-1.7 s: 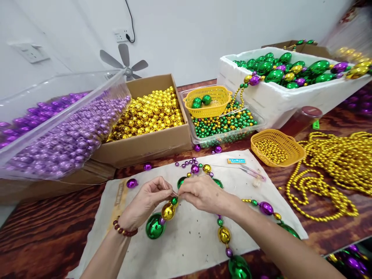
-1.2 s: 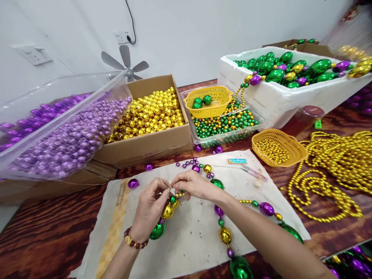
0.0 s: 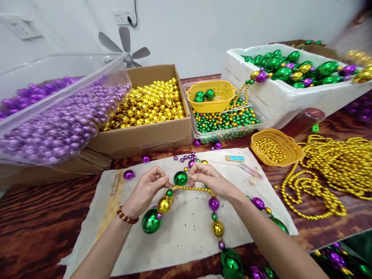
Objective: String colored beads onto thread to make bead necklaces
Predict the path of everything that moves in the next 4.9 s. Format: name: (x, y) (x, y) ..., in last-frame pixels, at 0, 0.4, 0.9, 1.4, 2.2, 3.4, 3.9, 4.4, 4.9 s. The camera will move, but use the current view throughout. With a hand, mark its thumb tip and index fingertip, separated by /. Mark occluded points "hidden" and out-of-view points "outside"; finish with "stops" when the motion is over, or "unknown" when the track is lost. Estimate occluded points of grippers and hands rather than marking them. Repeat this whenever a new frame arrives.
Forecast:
pink thread snips: (251, 171) (251, 171) (243, 165) (233, 163) (182, 182) hidden hidden (257, 182) (257, 182)
short white thread piece: (171, 183) (175, 174) (170, 179) (171, 180) (171, 179) outside hidden hidden hidden
left hand: (172, 177)/(168, 180) (175, 179)/(171, 181) (174, 170)/(168, 171) (172, 170)/(167, 174) (174, 170)/(170, 175) outside unknown
right hand: (191, 174)/(192, 177) (184, 156)/(183, 156) (246, 164)/(248, 164) (235, 170)/(228, 163) (185, 185)/(181, 187) unknown

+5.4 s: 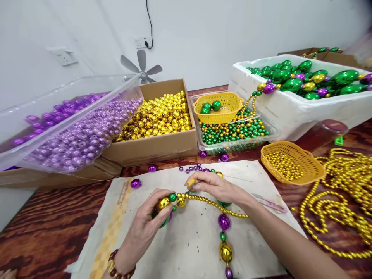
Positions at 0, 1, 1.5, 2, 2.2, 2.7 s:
blue and yellow lighter: (192, 182) (177, 184) (176, 185) (177, 185) (178, 185) (218, 165)
left hand: (171, 206)/(174, 194) (163, 196)/(166, 187) (164, 196)/(166, 188) (164, 196)/(166, 187) (163, 195)/(166, 188) (168, 203)/(170, 191)
right hand: (194, 186)/(187, 188) (173, 180)/(178, 188) (175, 180)/(183, 187) (175, 181)/(180, 186) (175, 181)/(181, 185) (216, 167)/(214, 164)

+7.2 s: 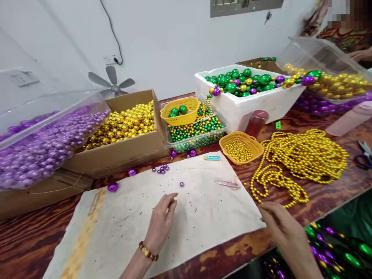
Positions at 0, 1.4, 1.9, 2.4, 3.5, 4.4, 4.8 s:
short gold bead strand: hidden hidden hidden hidden (225, 194) (215, 201) (197, 211)
long gold bead strand: (299, 161) hidden hidden (284, 157) (267, 156) (257, 159) (248, 158)
long thin white thread: hidden hidden hidden hidden (200, 201) (147, 207) (151, 207)
left hand: (179, 204)/(182, 197) (66, 203)/(73, 201) (82, 209)/(83, 203) (216, 221)/(220, 235) (194, 199)/(199, 199) (185, 201)/(190, 202) (194, 204)/(195, 214)

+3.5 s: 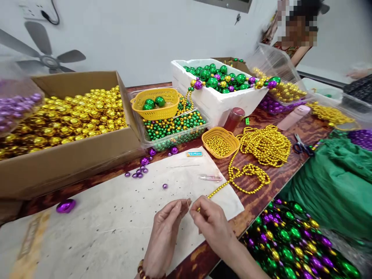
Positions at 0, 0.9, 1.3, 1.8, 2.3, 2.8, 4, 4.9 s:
short gold bead strand: (214, 192) (203, 201) (187, 216) (192, 202) (188, 215) (186, 212) (187, 219) (214, 210)
long gold bead strand: (259, 153) (248, 156) (246, 157) (254, 153) (254, 153) (254, 153) (248, 155) (303, 174)
long thin white thread: (189, 205) (121, 230) (127, 228) (137, 222) (130, 220) (125, 222) (129, 225) hidden
left hand: (183, 205)/(188, 202) (171, 208)/(177, 208) (182, 208)/(184, 219) (183, 200)/(187, 199) (183, 202)/(185, 198) (180, 199)/(183, 205) (183, 201)/(185, 207) (183, 213)/(185, 216)
right hand: (195, 210)/(194, 216) (182, 233)/(178, 236) (188, 208)/(178, 208) (199, 206)/(189, 208) (189, 206)/(180, 194) (188, 198)/(184, 199) (192, 180)/(195, 186) (178, 221)/(176, 220)

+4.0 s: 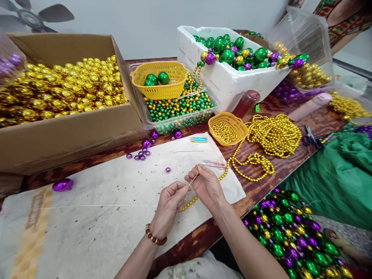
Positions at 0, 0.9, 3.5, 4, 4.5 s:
short gold bead strand: (191, 203) (219, 195) outside outside outside
long gold bead strand: (270, 141) (297, 151) hidden hidden (221, 244)
long thin white thread: (131, 206) hidden outside outside hidden
left hand: (187, 185)/(189, 192) (187, 198)/(188, 200) outside outside unknown
right hand: (197, 166)/(200, 171) (182, 204)/(179, 203) unknown

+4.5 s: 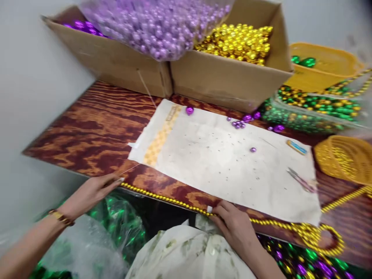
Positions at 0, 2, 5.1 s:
short gold bead strand: (166, 198) (238, 167) (171, 117)
long gold bead strand: (320, 232) outside hidden
right hand: (215, 214)/(213, 216) (275, 187)/(271, 183) unknown

